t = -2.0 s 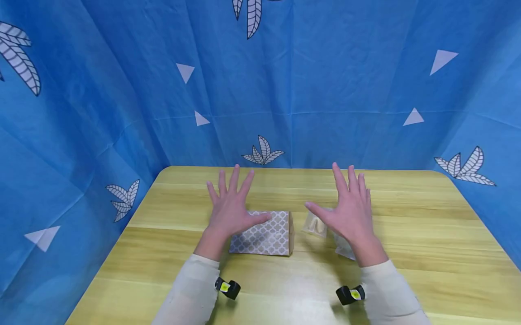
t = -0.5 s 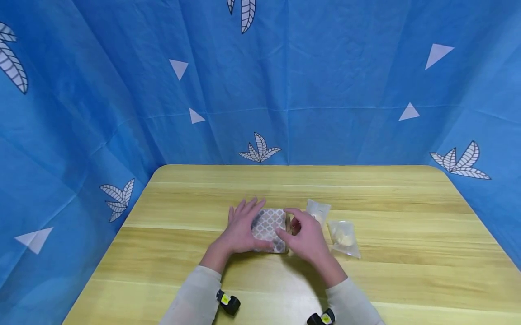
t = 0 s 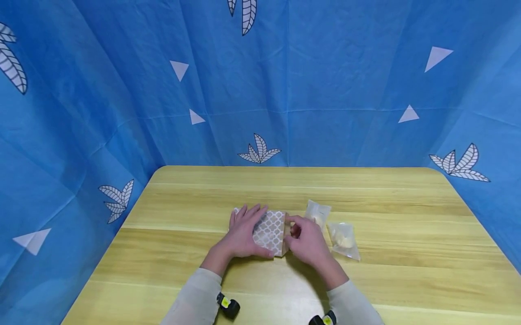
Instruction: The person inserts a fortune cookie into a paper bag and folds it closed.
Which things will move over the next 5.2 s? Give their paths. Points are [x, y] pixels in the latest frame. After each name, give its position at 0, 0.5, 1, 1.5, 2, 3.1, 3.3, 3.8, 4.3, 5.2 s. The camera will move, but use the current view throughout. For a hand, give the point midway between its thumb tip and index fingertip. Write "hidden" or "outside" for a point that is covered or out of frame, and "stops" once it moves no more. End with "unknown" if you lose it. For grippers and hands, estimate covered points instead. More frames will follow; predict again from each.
right hand: [288, 228] [286, 230] [281, 232] [280, 234] [278, 236] [284, 226] [287, 224] [309, 214] [317, 215] [318, 218]

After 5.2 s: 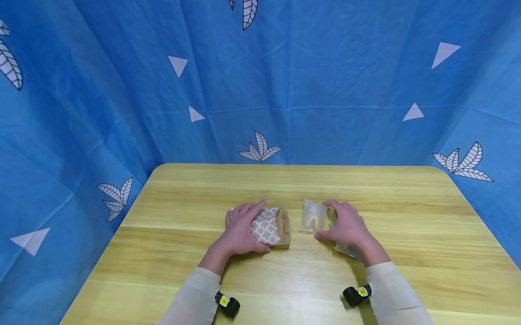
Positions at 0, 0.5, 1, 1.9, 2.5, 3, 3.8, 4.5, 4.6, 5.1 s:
wrapped fortune cookie: [314, 218] [314, 218] [305, 218] [294, 224] [291, 225] [287, 225] [284, 226] [282, 226] hidden hidden
right hand: [319, 217] [319, 218] [310, 218] [300, 223] [294, 223] [290, 223] [293, 223] [283, 225] [282, 225] [290, 220]

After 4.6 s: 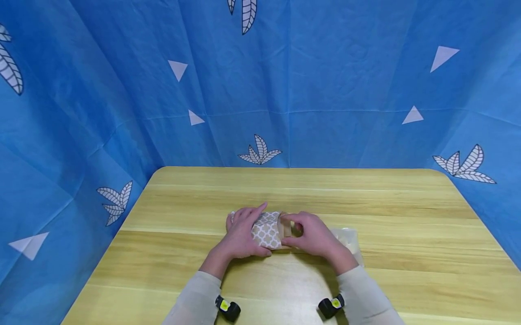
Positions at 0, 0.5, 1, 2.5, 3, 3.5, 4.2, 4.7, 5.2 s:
wrapped fortune cookie: [347, 240] [347, 240] [347, 240] [347, 240] [347, 240] [353, 244] [347, 237] [328, 233] [310, 231]
right hand: [282, 228] [290, 224] [307, 221] [351, 242] [353, 245] [352, 245] [344, 238] [326, 234] [310, 231]

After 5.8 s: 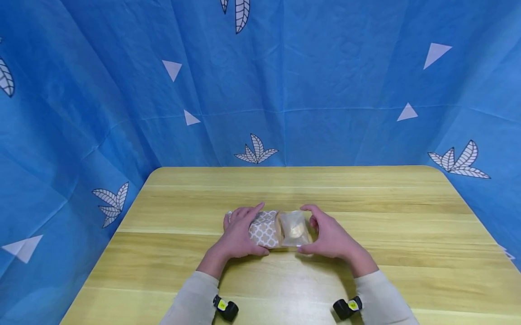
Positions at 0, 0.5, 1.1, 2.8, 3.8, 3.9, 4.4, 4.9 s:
wrapped fortune cookie: [295, 228] [292, 229] [289, 228] [285, 229] stops
right hand: [300, 228] [298, 227] [295, 228] [294, 228] [292, 230] stops

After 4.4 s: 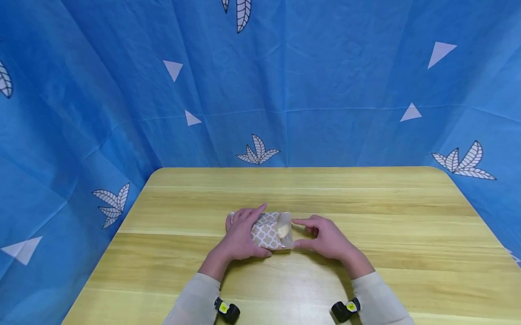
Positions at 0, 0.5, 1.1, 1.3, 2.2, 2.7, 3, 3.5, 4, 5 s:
gray patterned paper bag: [260, 231] [260, 231] [261, 232] [261, 232] [263, 231] [264, 234] [262, 240] [268, 249] [271, 247] [286, 227]
left hand: [271, 227] [271, 227] [272, 227] [272, 227] [275, 226] [277, 228] [274, 224] [268, 218] [266, 214] [282, 214]
right hand: [293, 231] [292, 231] [287, 232] [287, 231] [283, 231] [286, 229] [293, 222] [296, 219] [293, 219] [297, 217]

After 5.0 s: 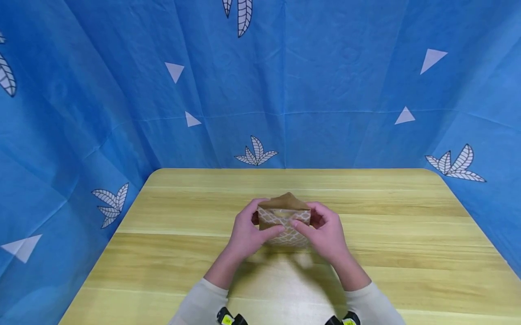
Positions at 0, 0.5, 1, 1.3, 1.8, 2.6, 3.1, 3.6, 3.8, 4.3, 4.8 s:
left hand: [281, 213] [279, 209] [278, 210] [277, 210] [277, 216] [277, 210] [276, 208] [272, 207] [270, 206] [271, 207] [276, 203]
right hand: [295, 216] [295, 214] [291, 216] [293, 216] [293, 219] [294, 212] [293, 211] [312, 211] [315, 209] [291, 210] [290, 211]

